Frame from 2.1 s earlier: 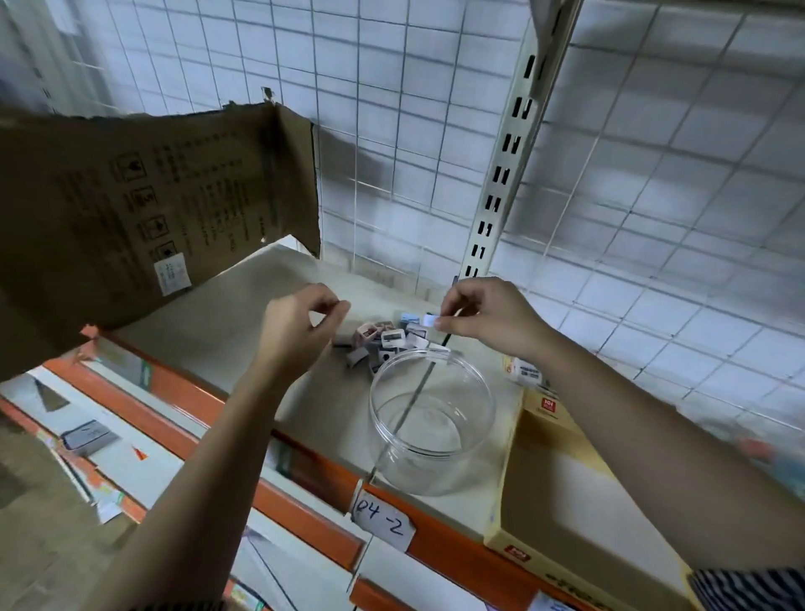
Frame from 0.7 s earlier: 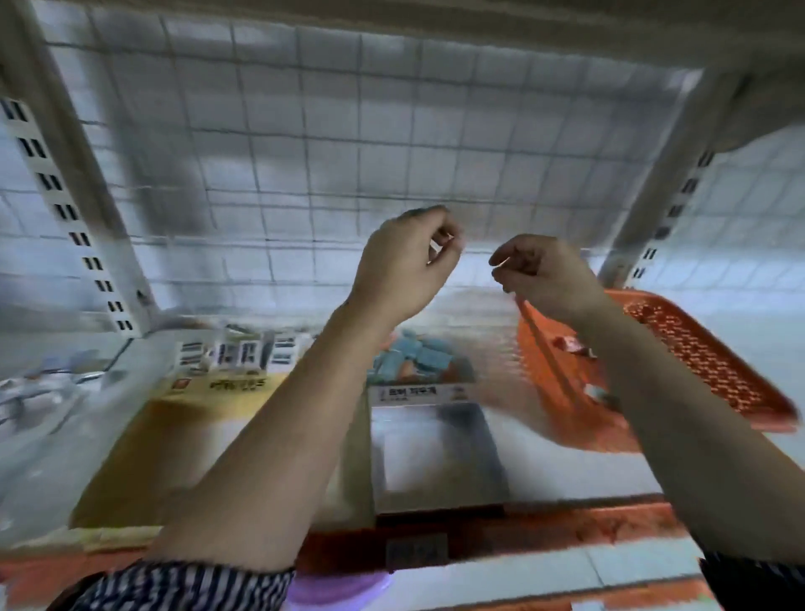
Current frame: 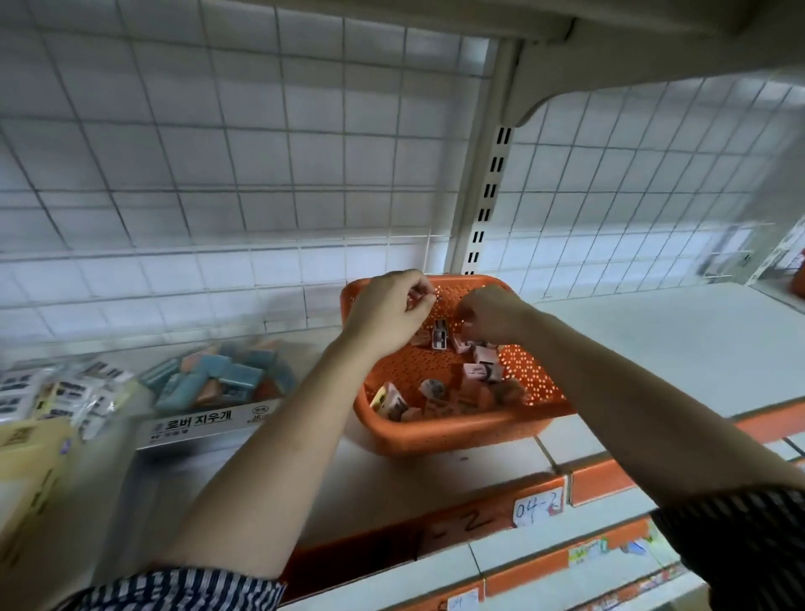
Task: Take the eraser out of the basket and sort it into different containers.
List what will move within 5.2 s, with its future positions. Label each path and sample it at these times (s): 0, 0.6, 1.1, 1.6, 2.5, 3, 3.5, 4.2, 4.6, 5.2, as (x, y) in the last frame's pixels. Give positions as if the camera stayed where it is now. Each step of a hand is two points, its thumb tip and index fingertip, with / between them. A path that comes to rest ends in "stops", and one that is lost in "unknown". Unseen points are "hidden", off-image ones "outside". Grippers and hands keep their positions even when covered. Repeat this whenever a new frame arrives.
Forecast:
small pink eraser: (421, 338) (421, 338) (389, 313) (343, 278) outside outside hidden hidden hidden hidden
small white eraser: hidden (484, 306) (490, 304) (402, 262) outside outside hidden hidden hidden hidden
left hand: (431, 295)/(433, 292) (420, 313)/(431, 305) (425, 347)/(428, 327) (353, 289)/(356, 256) outside outside outside (201, 278)/(211, 285) (379, 303)/(380, 305) (397, 295)/(400, 292)
right hand: (460, 330)/(462, 322) (482, 312)/(472, 306) (503, 299)/(486, 293) (403, 263)/(399, 253) outside outside outside (295, 287)/(287, 288) (449, 327)/(443, 322) (441, 331)/(433, 315)

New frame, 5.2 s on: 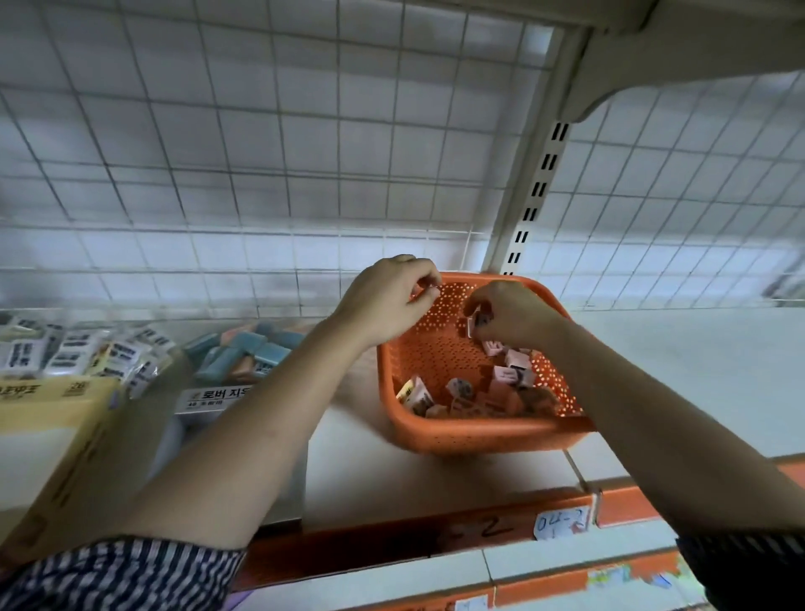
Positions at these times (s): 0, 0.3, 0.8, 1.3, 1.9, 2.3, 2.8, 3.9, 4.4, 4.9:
small black-and-white labelled eraser: (473, 324) (529, 311) (539, 317) (460, 272) outside outside outside hidden hidden hidden
small pink labelled eraser: (492, 346) (492, 346) (492, 346) (411, 258) outside outside outside hidden hidden hidden
left hand: (434, 290)/(437, 287) (464, 313)/(478, 309) (459, 324)/(479, 318) (427, 275)/(438, 255) outside outside outside outside (186, 308)/(196, 283) (390, 325)/(387, 305)
right hand: (475, 331)/(467, 314) (516, 321)/(517, 304) (527, 315)/(526, 306) (454, 274)/(452, 269) outside/(42, 285) outside outside outside (273, 306)/(270, 304) (456, 343)/(450, 334)

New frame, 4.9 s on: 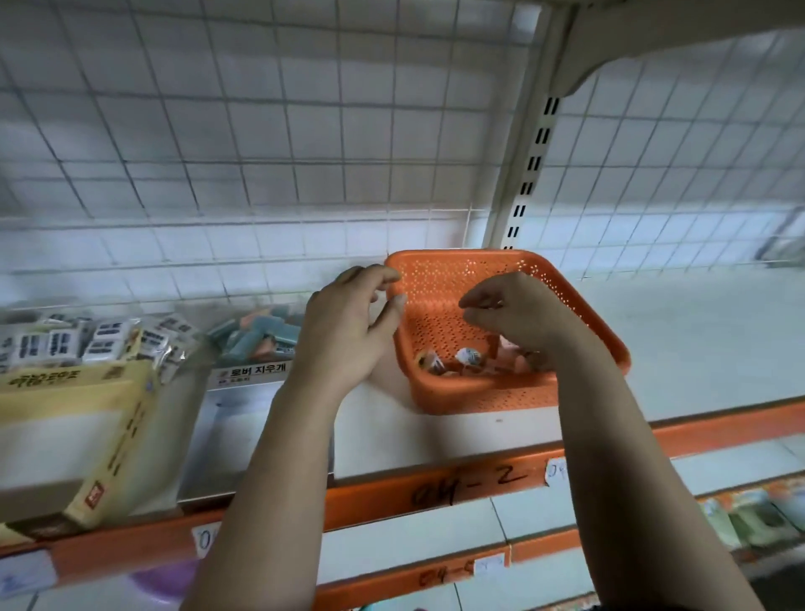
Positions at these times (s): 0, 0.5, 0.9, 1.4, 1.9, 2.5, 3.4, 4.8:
small pale pink eraser: hidden hidden hidden (566, 274) (586, 285) (445, 246) outside hidden
small dark-labelled eraser: hidden hidden hidden (507, 308) (452, 277) (361, 224) outside hidden
left hand: (404, 295)/(399, 278) (417, 289)/(414, 273) (428, 280)/(425, 263) (494, 291)/(505, 279) (506, 304)/(503, 308) (376, 241)/(384, 231) outside outside
right hand: (464, 312)/(458, 305) (497, 322)/(494, 305) (488, 321)/(477, 310) (565, 274)/(560, 264) (585, 278)/(593, 284) (445, 257)/(430, 239) outside (11, 288)/outside

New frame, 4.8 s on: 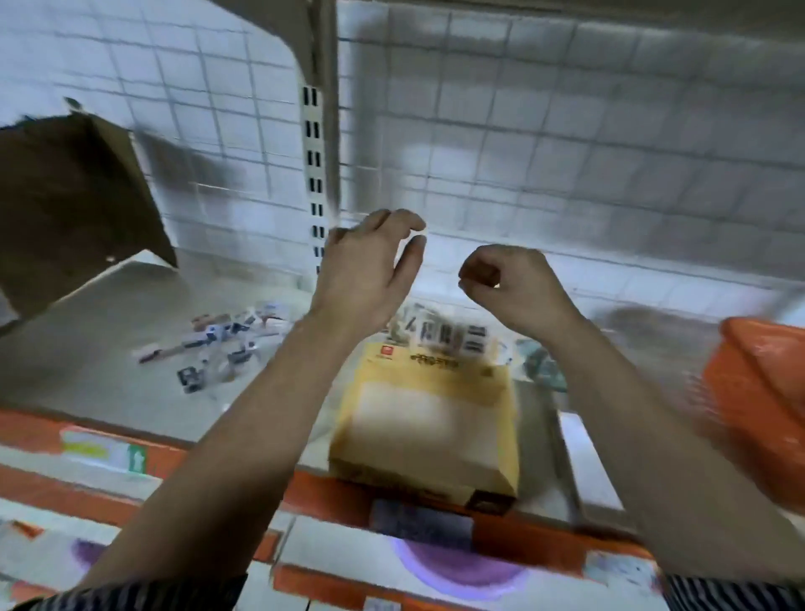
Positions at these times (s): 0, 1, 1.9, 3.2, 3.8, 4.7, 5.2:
wrapped white and yellow 2B eraser: outside outside outside outside (589, 332) (390, 322) (390, 327)
wrapped yellow-edged 2B eraser: outside outside outside outside (693, 351) (527, 331) (399, 298)
left hand: (414, 238)/(420, 229) outside outside outside (566, 322)/(563, 321) (391, 321)/(392, 315) (352, 257)/(355, 246)
right hand: (465, 287)/(464, 286) outside outside outside (666, 346)/(713, 341) (528, 330)/(551, 321) (403, 297)/(401, 282)

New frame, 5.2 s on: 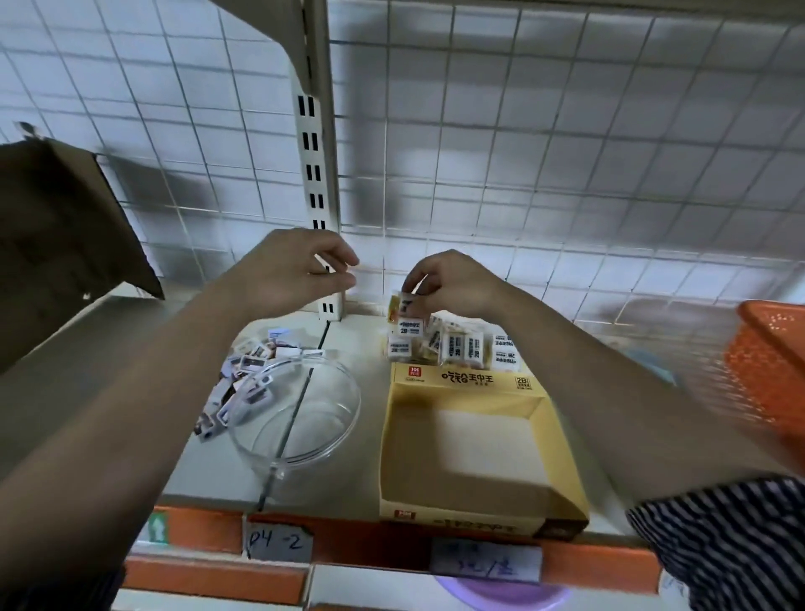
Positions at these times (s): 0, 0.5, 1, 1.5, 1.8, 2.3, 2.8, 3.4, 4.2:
wrapped yellow-edged 2B eraser: (406, 315) (402, 344) stops
small pink-and-white eraser: hidden hidden hidden outside outside outside outside outside (515, 303)
small bluish-white eraser: hidden hidden hidden hidden hidden hidden outside outside (366, 260)
left hand: (355, 278)/(356, 266) (345, 286)/(346, 276) (618, 273)/(617, 259) outside outside outside outside outside (381, 273)/(355, 262)
right hand: (409, 314)/(405, 297) (398, 318)/(399, 308) (640, 282)/(636, 279) outside outside outside outside outside (515, 306)/(538, 308)

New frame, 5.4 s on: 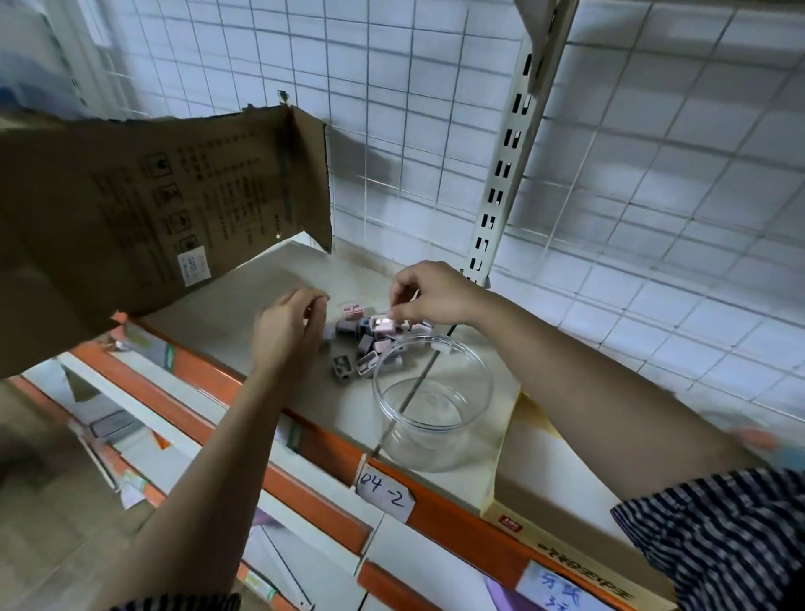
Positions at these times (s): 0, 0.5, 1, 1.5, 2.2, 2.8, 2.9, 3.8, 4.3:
small pink-sleeved eraser: outside outside outside outside outside hidden hidden outside (585, 299)
left hand: (320, 300)/(327, 305) (489, 269)/(488, 274) outside outside outside outside outside outside (589, 320)/(584, 293)
right hand: (388, 316)/(393, 309) (611, 309)/(610, 310) outside outside outside outside outside outside (710, 363)/(717, 349)

